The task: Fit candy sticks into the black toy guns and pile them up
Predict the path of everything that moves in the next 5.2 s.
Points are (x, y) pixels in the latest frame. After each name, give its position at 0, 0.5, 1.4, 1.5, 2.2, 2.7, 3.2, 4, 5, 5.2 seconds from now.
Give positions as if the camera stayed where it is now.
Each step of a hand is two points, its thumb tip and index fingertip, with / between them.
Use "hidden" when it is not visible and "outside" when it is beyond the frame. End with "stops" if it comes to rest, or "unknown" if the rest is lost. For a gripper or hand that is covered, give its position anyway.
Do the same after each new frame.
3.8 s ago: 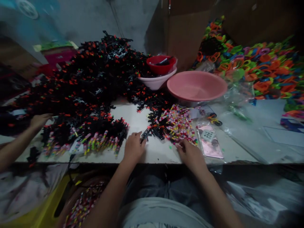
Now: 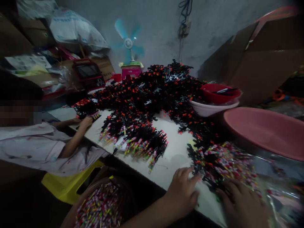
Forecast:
black toy gun: (198, 167) (176, 160) (172, 167) (174, 169) (178, 171) hidden hidden hidden hidden hidden
candy stick: hidden hidden (197, 181) (195, 181) (195, 188) hidden hidden hidden hidden hidden
black toy gun: hidden hidden hidden hidden hidden (198, 166) (198, 168) (193, 181) (186, 180) (186, 180)
candy stick: hidden hidden hidden hidden hidden hidden hidden (211, 194) (216, 200) (215, 203)
left hand: (198, 194)/(201, 174) (182, 172)/(181, 169) (188, 177)/(182, 171) (188, 178)/(182, 171) (194, 179)/(190, 176) (151, 129)/(143, 120) (202, 178)/(201, 167) (202, 194)/(195, 185) (203, 189)/(193, 182) (202, 189)/(194, 183)
right hand: (223, 189)/(222, 184) (221, 164)/(224, 162) (200, 186)/(196, 180) (199, 187)/(195, 181) (192, 188)/(195, 192) (226, 176)/(228, 172) (225, 173)/(230, 176) (208, 196)/(204, 197) (215, 201)/(213, 202) (214, 204)/(211, 202)

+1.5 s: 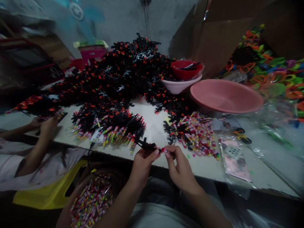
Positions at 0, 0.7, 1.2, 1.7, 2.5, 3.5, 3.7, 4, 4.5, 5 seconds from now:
black toy gun: hidden hidden (172, 139) (172, 140) (165, 151) (160, 152) (160, 152) (160, 151) (161, 152) (162, 153)
candy stick: hidden hidden hidden hidden (179, 156) (182, 159) (181, 162) (185, 159) stops
left hand: (158, 150)/(155, 147) (164, 149)/(163, 148) (124, 117)/(114, 110) (174, 147)/(174, 139) (171, 159)/(167, 154) (171, 155)/(165, 152) (170, 155)/(166, 152) (172, 155)/(166, 151) (174, 156)/(166, 153) (176, 157)/(168, 154)
right hand: (168, 154)/(165, 151) (164, 157)/(167, 159) (192, 140)/(193, 137) (191, 138)/(194, 139) (177, 158)/(175, 160) (181, 160)/(180, 161) (180, 162)/(179, 162) (184, 162)/(185, 158) (187, 163)/(188, 162) (186, 163)/(186, 164)

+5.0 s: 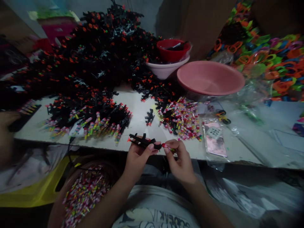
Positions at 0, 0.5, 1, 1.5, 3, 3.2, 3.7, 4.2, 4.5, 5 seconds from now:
black toy gun: (143, 141) (144, 142) (102, 105) hidden hidden hidden hidden hidden hidden hidden
candy stick: (167, 146) (162, 151) hidden hidden hidden hidden hidden hidden hidden hidden
black toy gun: (150, 117) (150, 117) (150, 117) (149, 116) (137, 144) (137, 144) (139, 144) (141, 142) (140, 145) (109, 124)
candy stick: hidden hidden hidden (183, 133) (167, 148) (158, 148) (162, 149) (159, 152) (160, 151) (122, 139)
left hand: (156, 144)/(150, 141) (155, 142)/(154, 142) (106, 106)/(99, 100) (151, 124)/(150, 117) (151, 147)/(145, 142) (152, 148)/(147, 142) (154, 149)/(148, 143) (154, 147)/(152, 143) (155, 147)/(153, 144) (122, 126)/(120, 123)
right hand: (167, 148)/(167, 150) (157, 150)/(162, 153) (179, 137)/(180, 133) (183, 135)/(183, 133) (161, 148)/(162, 148) (160, 148)/(161, 147) (164, 147)/(160, 147) (156, 154)/(159, 151) (158, 153)/(160, 153) (170, 139)/(173, 132)

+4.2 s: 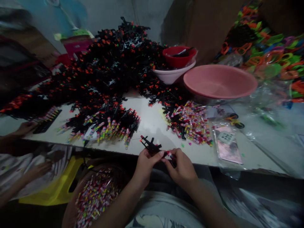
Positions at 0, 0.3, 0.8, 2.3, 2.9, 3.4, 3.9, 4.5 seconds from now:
black toy gun: (152, 146) (152, 148) (124, 128) hidden hidden hidden hidden hidden
candy stick: (169, 156) (170, 155) (132, 142) hidden hidden hidden hidden hidden
black toy gun: hidden hidden hidden hidden (159, 120) (155, 120) (149, 128) (149, 141)
candy stick: hidden hidden hidden hidden (190, 141) (182, 150) (185, 150) (170, 148)
left hand: (164, 151)/(161, 147) (165, 151)/(162, 148) (133, 130)/(130, 127) (167, 108)/(165, 105) (159, 128)/(159, 119) (156, 128)/(153, 126) (153, 135)/(150, 131) (163, 148)/(156, 141)
right hand: (165, 158)/(169, 155) (168, 157)/(170, 157) (180, 144)/(182, 136) (194, 142)/(191, 138) (193, 144)/(192, 141) (185, 153)/(181, 149) (182, 151)/(179, 147) (173, 153)/(167, 143)

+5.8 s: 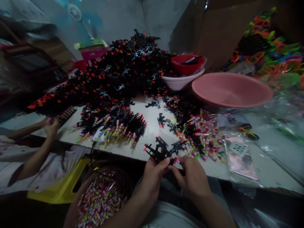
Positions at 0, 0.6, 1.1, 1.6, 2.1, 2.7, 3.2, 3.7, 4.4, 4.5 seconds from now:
black toy gun: (157, 154) (160, 154) (114, 116) hidden hidden hidden hidden hidden hidden hidden
black toy gun: (162, 144) (162, 144) (162, 144) (167, 149) (161, 148) (165, 150) (172, 159) (168, 151) stops
candy stick: hidden hidden hidden hidden hidden hidden (194, 167) (189, 163) stops
left hand: (170, 158)/(165, 150) (174, 159)/(169, 154) (119, 117)/(116, 114) (160, 150)/(169, 143) (158, 151)/(161, 143) (163, 149)/(162, 141) (177, 167)/(177, 155) (180, 161)/(173, 154) (180, 163)/(172, 157) (180, 162)/(173, 158)
right hand: (172, 166)/(176, 162) (175, 165)/(179, 171) (172, 150)/(172, 146) unknown

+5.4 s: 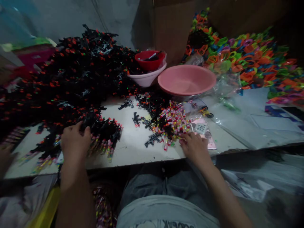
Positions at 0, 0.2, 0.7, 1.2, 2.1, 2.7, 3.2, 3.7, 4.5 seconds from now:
black toy gun: (153, 139) (153, 139) (148, 137) (141, 147) (140, 153) (118, 141) hidden hidden hidden
candy stick: hidden hidden (186, 140) (168, 158) (162, 157) (134, 154) hidden hidden hidden
black toy gun: (136, 119) (136, 119) (136, 119) (136, 119) (136, 119) (136, 119) (136, 119) (140, 127) (149, 149)
left hand: (87, 128)/(81, 124) (125, 133)/(123, 126) (149, 147)/(147, 146) (157, 154)/(153, 151) (158, 157)/(153, 156) (130, 143)/(125, 139) (97, 123)/(88, 111) (136, 130)/(140, 124) (155, 154)/(153, 149)
right hand: (182, 140)/(182, 137) (182, 141)/(184, 140) (182, 142)/(185, 140) (163, 159)/(169, 158) (162, 162)/(160, 160) (166, 151)/(165, 146) (171, 144)/(168, 142) (170, 157)/(166, 156) (163, 161)/(162, 155)

